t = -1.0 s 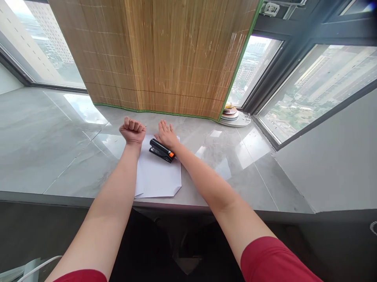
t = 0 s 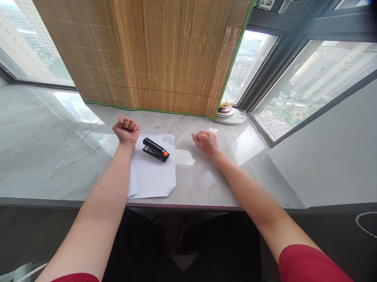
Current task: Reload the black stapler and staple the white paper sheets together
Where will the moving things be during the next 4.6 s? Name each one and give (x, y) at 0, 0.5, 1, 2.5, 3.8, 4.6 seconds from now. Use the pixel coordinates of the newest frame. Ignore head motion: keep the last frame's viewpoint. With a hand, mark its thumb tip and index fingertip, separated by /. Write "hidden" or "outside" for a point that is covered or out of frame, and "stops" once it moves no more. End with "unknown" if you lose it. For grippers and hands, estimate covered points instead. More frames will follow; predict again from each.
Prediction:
black stapler: (156, 150) (167, 148) (193, 145) (193, 148) (194, 154) (192, 154)
white paper sheets: (153, 168) (166, 166) (193, 163) (193, 158) stops
left hand: (126, 117)/(121, 127) (137, 120)/(129, 127) (172, 141)/(171, 142) (178, 156)/(180, 145) (186, 138)/(188, 130) (189, 141)/(188, 132)
right hand: (192, 136)/(195, 144) (170, 154)/(170, 150) (195, 150)/(194, 146) (200, 147)/(194, 144) (196, 149)/(189, 145) (194, 150)/(183, 149)

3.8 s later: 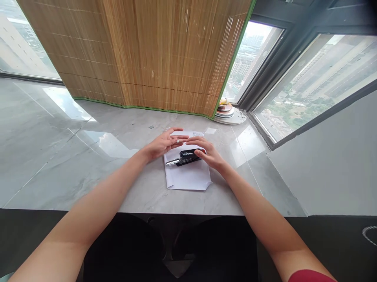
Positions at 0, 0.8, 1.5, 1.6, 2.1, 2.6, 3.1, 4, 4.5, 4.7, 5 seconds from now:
black stapler: (190, 157) (188, 157) (190, 155) (190, 155) (190, 155) (194, 150) stops
strip of staples: (151, 127) (151, 127) (151, 127) (151, 130) (155, 132) (172, 133) (175, 134) (184, 144) (184, 148) stops
strip of staples: (182, 141) (181, 143) (218, 133) stops
left hand: (181, 140)/(183, 131) (185, 143)/(183, 133) (152, 133)/(153, 127) (152, 133)/(154, 129) (155, 133)/(157, 133) (174, 138)/(172, 133) (173, 136)/(177, 134) (184, 147)/(185, 143) (184, 150)/(184, 149) stops
right hand: (192, 153)/(184, 147) (189, 153)/(178, 152) (215, 137)/(217, 134) (213, 139)/(215, 135) (205, 144)/(200, 144) (193, 152)/(190, 147) stops

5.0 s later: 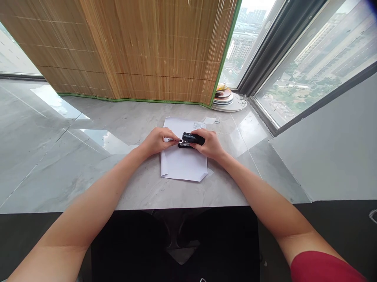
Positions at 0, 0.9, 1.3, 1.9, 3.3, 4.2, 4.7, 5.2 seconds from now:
black stapler: (192, 140) (192, 140) (192, 140) (194, 139) (209, 131) (207, 134) (205, 136) (202, 139)
white paper sheets: (184, 153) (184, 153) (184, 153) (184, 153) (176, 159) (181, 174) (182, 179) (183, 178)
left hand: (180, 143)/(181, 143) (179, 142)/(180, 142) (179, 143)/(178, 142) (174, 144)/(173, 142) (182, 150)/(187, 140) (181, 145)/(185, 141) (185, 153)/(192, 149) (189, 162)/(198, 151)
right hand: (190, 143)/(189, 137) (191, 143)/(189, 137) (191, 143)/(189, 137) (192, 143)/(190, 135) (208, 134)/(205, 127) (204, 137)/(200, 132) (202, 140)/(197, 135) (196, 138)/(191, 135)

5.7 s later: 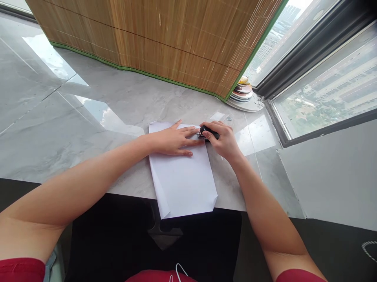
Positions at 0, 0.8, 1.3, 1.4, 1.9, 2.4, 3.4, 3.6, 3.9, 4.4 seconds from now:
black stapler: (209, 133) (206, 134) (204, 134) (202, 134) (213, 129) (226, 127) stops
right hand: (203, 130)/(197, 128) (201, 132)/(197, 130) (199, 134)/(195, 134) (198, 134)/(195, 135) (208, 129)/(206, 124) (213, 137)/(203, 138) (212, 142)/(201, 143) stops

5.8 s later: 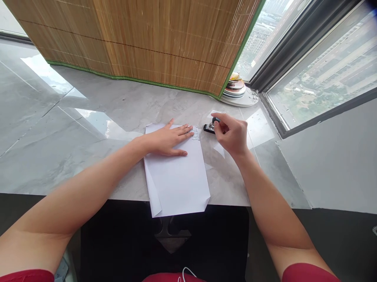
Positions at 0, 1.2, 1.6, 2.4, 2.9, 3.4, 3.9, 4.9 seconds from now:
black stapler: (216, 125) (169, 144) (217, 143) (223, 148) (207, 143) (148, 139) (146, 139) (164, 139)
white paper sheets: (176, 169) (175, 166) (217, 162) (221, 162) (206, 157) (146, 155) (146, 155) (166, 158)
left hand: (188, 155)/(198, 135) (153, 94)/(159, 105) (155, 95)/(159, 105) (149, 92)/(147, 106) (73, 77)/(83, 94) (60, 91)/(70, 100) (46, 77)/(62, 75) (56, 77)/(88, 94)
right hand: (216, 123)/(210, 117) (171, 153)/(174, 151) (212, 147)/(222, 148) (231, 127)/(232, 122) (193, 118)/(202, 112) (136, 115)/(146, 105) (216, 120)/(215, 129) (165, 151)/(169, 148)

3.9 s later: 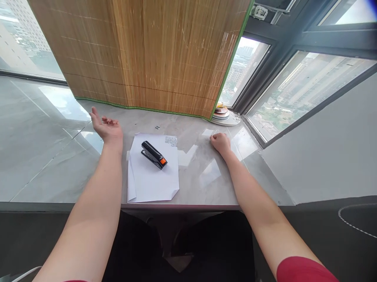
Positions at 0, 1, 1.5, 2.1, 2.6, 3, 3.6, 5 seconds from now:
black stapler: (154, 154) (169, 154) (189, 155) (189, 154) (187, 153) (188, 154) (183, 148) (189, 160)
white paper sheets: (153, 169) (172, 169) (191, 168) stops
left hand: (88, 111)/(98, 108) (95, 111)/(115, 121) (177, 143)/(177, 144) (174, 141)/(177, 142) (164, 143)/(171, 141) (164, 143)/(171, 141) (167, 135)/(170, 142) (162, 136)/(162, 134)
right hand: (211, 136)/(211, 143) (173, 162)/(176, 159) (191, 159)/(195, 158) (203, 150)/(197, 149) (203, 152)/(195, 152) (191, 159)/(188, 152) (191, 154)/(184, 150) (212, 134)/(213, 135)

